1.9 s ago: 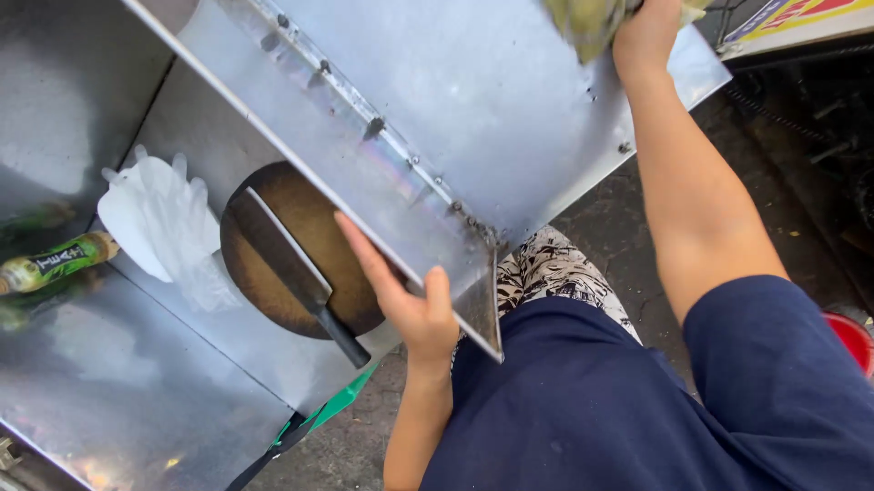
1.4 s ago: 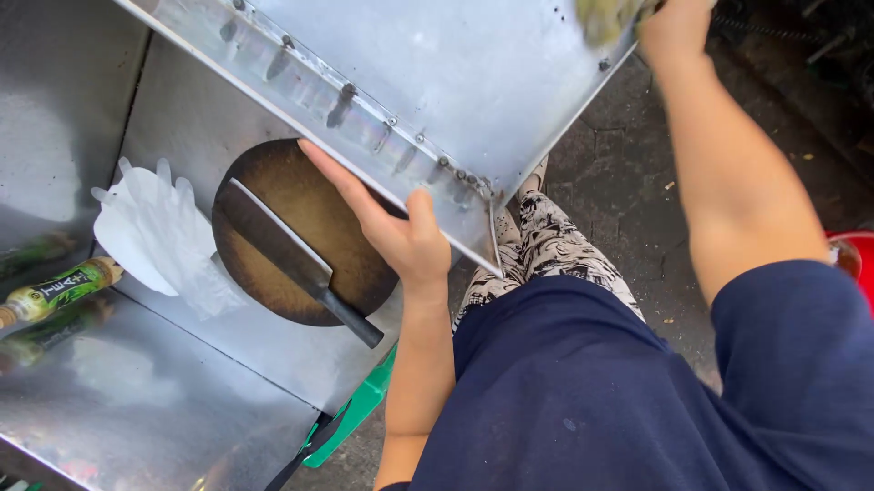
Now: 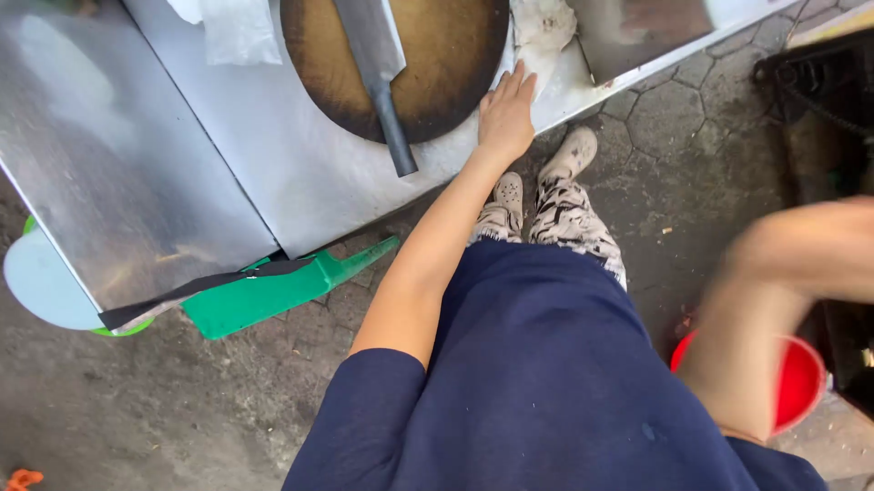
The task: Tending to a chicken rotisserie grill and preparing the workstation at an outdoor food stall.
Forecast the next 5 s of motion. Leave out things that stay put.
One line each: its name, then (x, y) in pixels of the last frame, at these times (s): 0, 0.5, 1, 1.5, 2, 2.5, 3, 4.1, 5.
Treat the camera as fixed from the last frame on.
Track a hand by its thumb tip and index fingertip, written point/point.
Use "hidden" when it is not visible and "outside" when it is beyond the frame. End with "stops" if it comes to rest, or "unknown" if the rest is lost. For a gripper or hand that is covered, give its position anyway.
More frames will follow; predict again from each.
yellow cleaning cloth: hidden (852, 132) (400, 164) (434, 268) (321, 185) (325, 116) outside hidden (560, 177)
white plastic tray: (191, 8) (191, 8) (191, 8) (191, 8) (191, 8) outside outside (48, 116) (81, 188)
clear plastic glove: (239, 30) (239, 30) (239, 30) (239, 30) (239, 30) (289, 14) outside (77, 114) (126, 197)
left hand: (519, 108)/(530, 72) (530, 132)/(536, 102) (397, 295)/(396, 285) (350, 283)/(351, 273) (210, 111)/(191, 101) (259, 53)/(255, 60) (212, 78)/(230, 69) (94, 132)/(107, 120) (125, 178)/(129, 158)
right hand: (657, 210)/(647, 195) (600, 164)/(596, 151) (485, 133)/(471, 130) (396, 253)/(398, 257) (315, 223)/(310, 207) (286, 125)/(299, 102) outside (235, 189)/(213, 165) (559, 177)/(562, 160)

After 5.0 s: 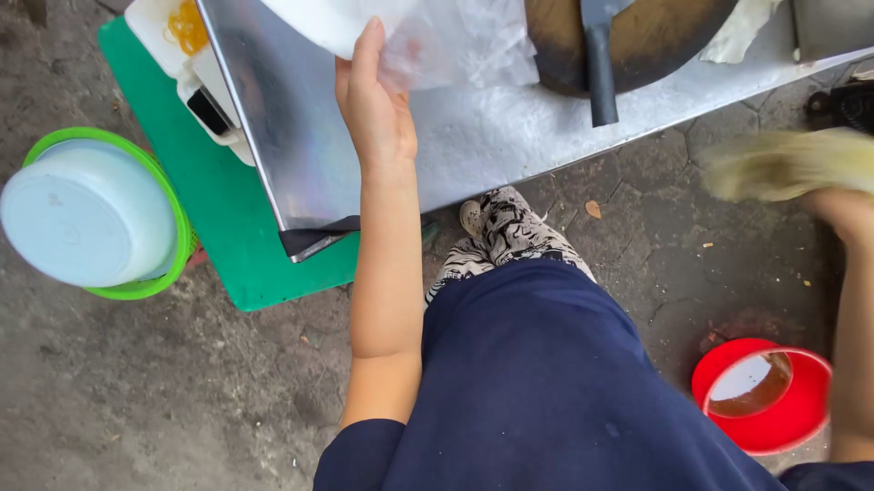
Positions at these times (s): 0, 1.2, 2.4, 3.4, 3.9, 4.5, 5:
yellow cleaning cloth: (785, 164) (672, 253) outside hidden hidden hidden hidden
white plastic tray: (341, 20) outside outside stops
clear plastic glove: (457, 44) outside outside stops
round wooden chopping board: (628, 34) (628, 34) outside outside stops
crumpled white tissue: (728, 41) (728, 41) (728, 41) (654, 24) (556, 45) (544, 94) (576, 76)
crumpled white tissue: hidden hidden outside outside (633, 59) (577, 35) (605, 17)
stained white tissue: (755, 10) (755, 10) (755, 10) (755, 10) (755, 10) outside outside
left hand: (369, 31)/(364, 6) outside (461, 56)/(422, 35) (649, 35)/(647, 11) (536, 32)/(555, 11) (581, 30)/(578, 28) outside
right hand: (789, 163)/(791, 146) (691, 210)/(682, 208) (865, 106)/(867, 101) (689, 40)/(703, 21) (642, 65)/(668, 61) (667, 28)/(680, 11) (716, 18)/outside

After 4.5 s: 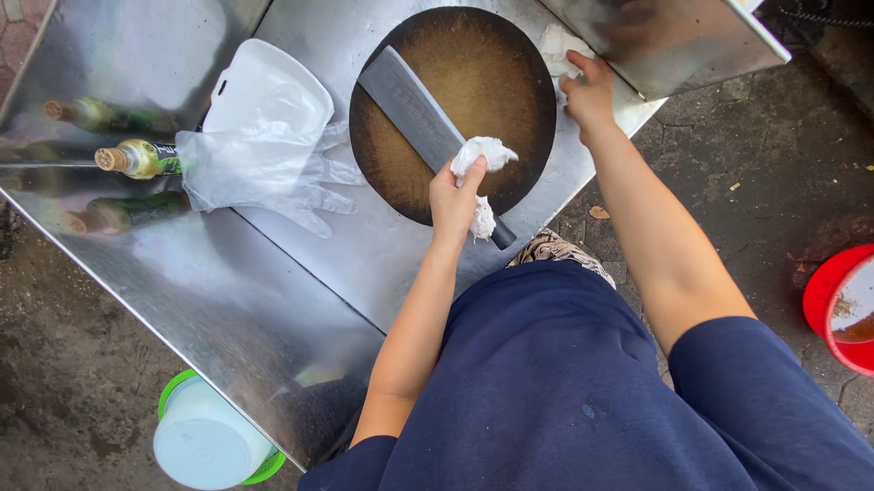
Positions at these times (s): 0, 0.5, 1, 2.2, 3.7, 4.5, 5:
crumpled white tissue: (481, 215) (492, 206) (525, 221) (479, 178) (505, 169) (520, 172) (503, 168)
crumpled white tissue: (483, 154) (492, 147) (530, 166) hidden hidden hidden hidden
stained white tissue: (563, 52) (539, 121) (554, 147) (482, 105) (493, 118) stops
left hand: (481, 160)/(481, 152) (474, 143)/(473, 117) (529, 154)/(526, 137) (452, 141)/(438, 112) (507, 180)/(477, 153) (478, 169)/(475, 166) (478, 170)/(472, 147)
right hand: (563, 81)/(567, 61) (571, 125)/(588, 96) (581, 144)/(585, 120) (499, 149)/(495, 123) (528, 148)/(527, 146) (542, 139)/(536, 121) (528, 162)/(528, 123)

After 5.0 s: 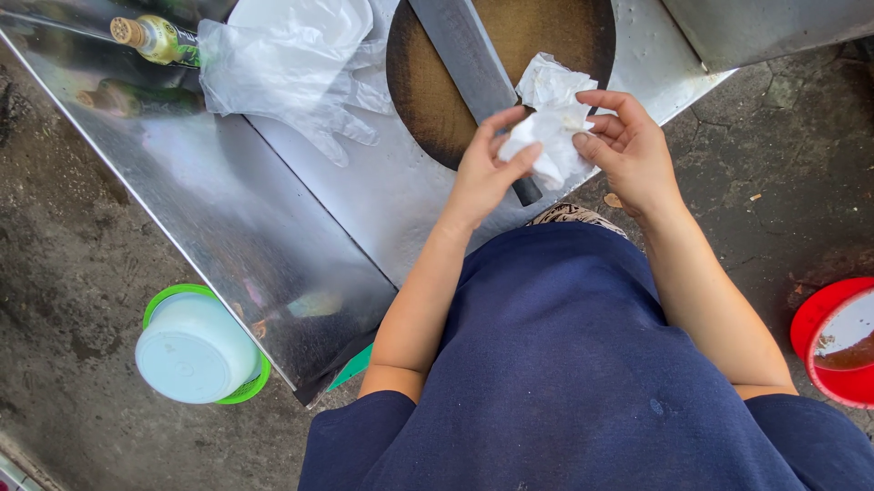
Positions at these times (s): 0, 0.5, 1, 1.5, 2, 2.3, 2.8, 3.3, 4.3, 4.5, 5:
crumpled white tissue: (549, 143) (556, 138) (558, 132) (553, 137) (564, 123) (603, 99) hidden hidden hidden hidden hidden
stained white tissue: (554, 82) (554, 82) (554, 82) (554, 82) (564, 92) (614, 63) (635, 119) (635, 119) hidden hidden hidden
left hand: (522, 142)/(518, 117) (523, 142)/(530, 128) (525, 149)/(526, 125) (538, 127)/(529, 118) (548, 110)/(541, 75) (565, 100)/(566, 71) (602, 212)/(611, 201) outside outside outside outside
right hand: (577, 141)/(585, 98) (578, 142)/(597, 101) (559, 163)/(600, 104) (564, 149)/(571, 139) (563, 130)/(579, 111) (593, 107)/(612, 100) (611, 213)/(620, 205) (750, 305)/(751, 295) outside outside unknown

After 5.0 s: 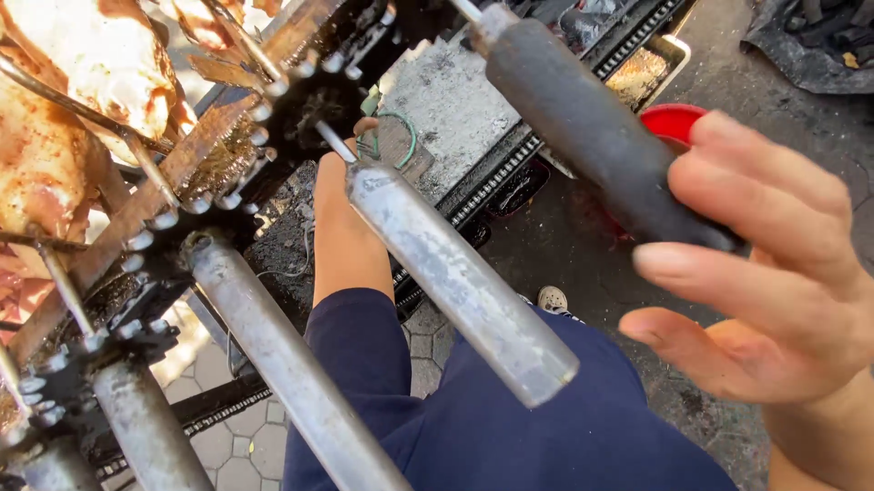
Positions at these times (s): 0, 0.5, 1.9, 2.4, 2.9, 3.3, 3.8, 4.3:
small pale green electric blower: (370, 104) (379, 99) (313, 258) stops
metal wire tongs: (308, 425) (308, 425) (308, 425) (308, 425) (349, 367) (390, 356) (411, 347) (487, 374)
left hand: (376, 116)/(352, 99) (372, 133)/(347, 117) outside outside outside (466, 460)/(473, 444) (468, 342)/(503, 340) (592, 452)/(615, 436)
right hand: (624, 310)/(675, 243) (661, 220)/(684, 192) unknown

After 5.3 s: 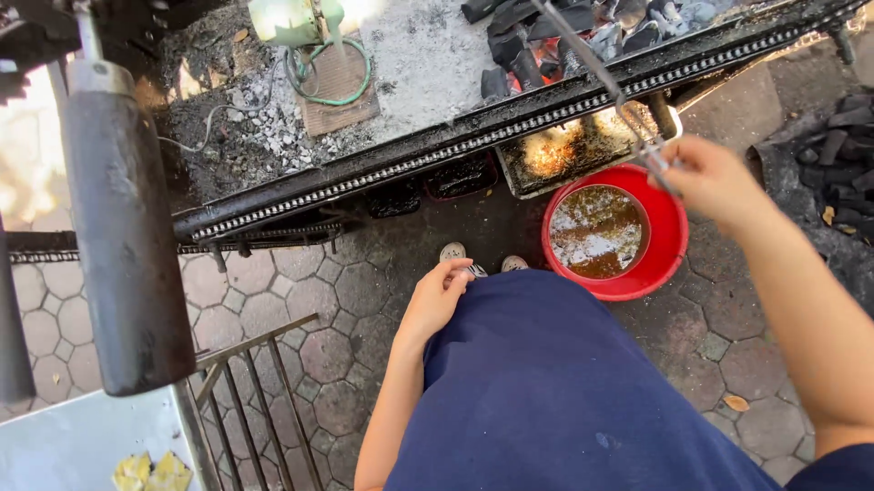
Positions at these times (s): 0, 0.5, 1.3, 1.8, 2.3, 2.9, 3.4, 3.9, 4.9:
metal wire tongs: (612, 90) (626, 22) (615, 4) (634, 22) (623, 29) (596, 45) (567, 39) (555, 37) (607, 49)
left hand: (464, 274)/(470, 262) (428, 261)/(432, 247) (458, 248)/(462, 235) (464, 253)/(468, 241) (465, 259)/(469, 246) stops
right hand: (655, 171)/(655, 171) (645, 34)/(638, 46) (645, 36)/(648, 37) (661, 37)/(653, 45) (653, 46)/(647, 54) (649, 78)/(645, 85) (612, 72)/(617, 75) (613, 59)/(611, 73) (668, 103)/(683, 91)

